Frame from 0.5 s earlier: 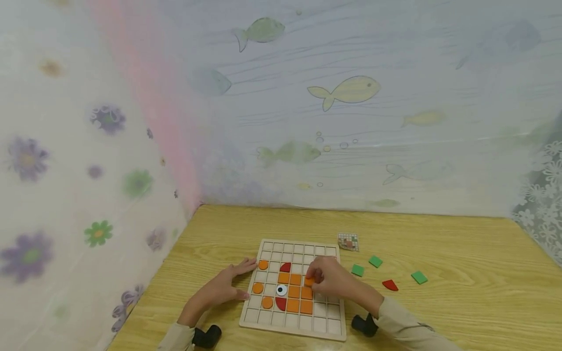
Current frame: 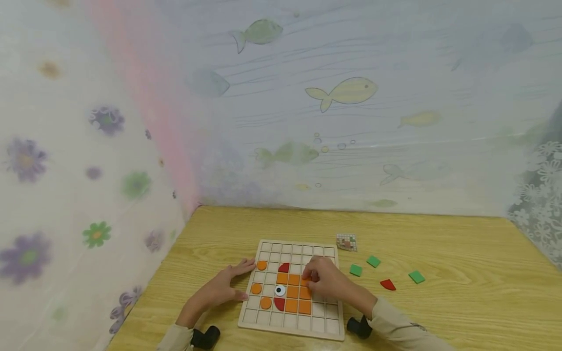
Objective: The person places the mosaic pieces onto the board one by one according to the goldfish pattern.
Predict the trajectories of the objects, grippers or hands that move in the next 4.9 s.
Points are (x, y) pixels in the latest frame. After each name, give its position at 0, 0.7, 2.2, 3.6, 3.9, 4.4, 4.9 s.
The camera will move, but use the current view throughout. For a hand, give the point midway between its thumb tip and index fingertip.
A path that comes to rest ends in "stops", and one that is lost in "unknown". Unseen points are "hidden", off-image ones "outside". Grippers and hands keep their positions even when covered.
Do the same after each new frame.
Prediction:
red quarter-circle tile: (387, 285) (387, 285) (387, 283) (376, 284) (374, 285) (371, 287) (366, 290)
right hand: (303, 281) (320, 278) (383, 285) (367, 286) (365, 287) (363, 289) (363, 293)

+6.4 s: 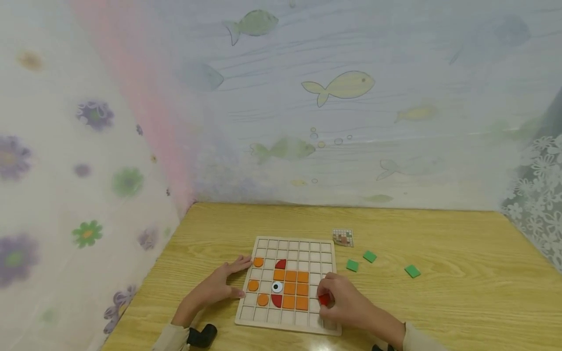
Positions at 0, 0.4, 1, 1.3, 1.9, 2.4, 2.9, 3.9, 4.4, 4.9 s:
red quarter-circle tile: (324, 299) (317, 303) stops
green square tile: (370, 256) (370, 256) (370, 256) (370, 256) (370, 256) (370, 256) (369, 257) (366, 255) (361, 255) (350, 254)
right hand: (318, 304) (312, 308) (308, 306) (312, 303) (341, 291) (367, 266) (367, 259) (364, 255) (359, 254) (348, 254)

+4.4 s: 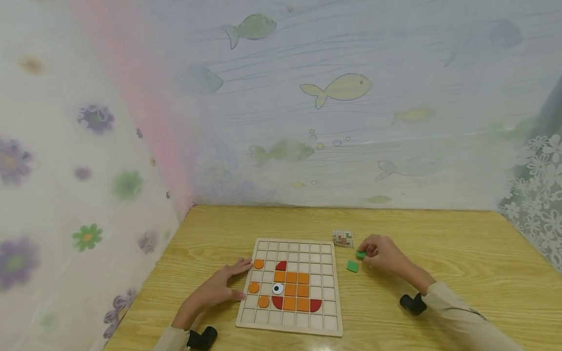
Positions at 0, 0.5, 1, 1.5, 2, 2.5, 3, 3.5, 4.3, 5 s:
green square tile: (361, 255) (350, 255) (338, 257) (326, 257) (317, 258) stops
right hand: (359, 255) (348, 255) (336, 256) (325, 257) (316, 259) (313, 261) (319, 259) (338, 256) (358, 271) (348, 268)

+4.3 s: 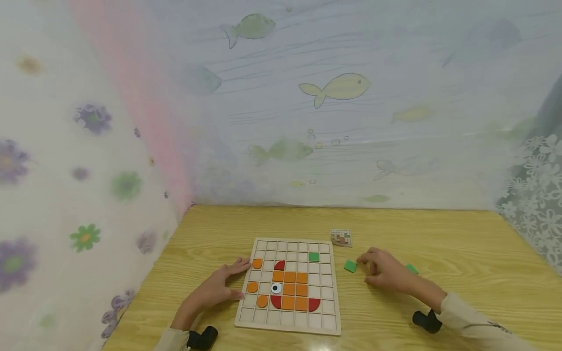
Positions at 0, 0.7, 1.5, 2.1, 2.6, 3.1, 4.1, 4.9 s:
green square tile: (350, 266) (350, 268) (347, 266) (335, 262) (327, 263) (317, 266) stops
right hand: (357, 270) (347, 268) (345, 267) (333, 263) (325, 264) (315, 266) (313, 269) (360, 269)

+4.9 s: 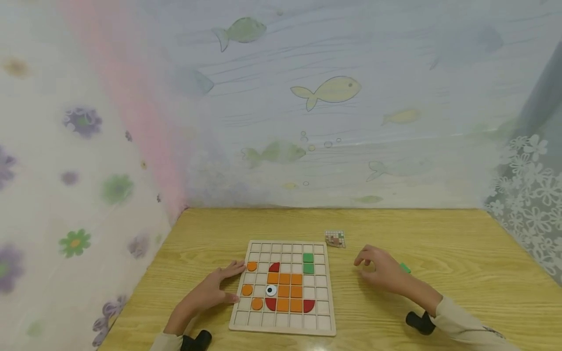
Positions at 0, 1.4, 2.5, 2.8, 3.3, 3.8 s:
green square tile: (406, 268) (403, 271) (386, 269) (376, 266) (356, 264) (341, 265)
right hand: (354, 269) (398, 275) (381, 270) (370, 268) (351, 266) (337, 266)

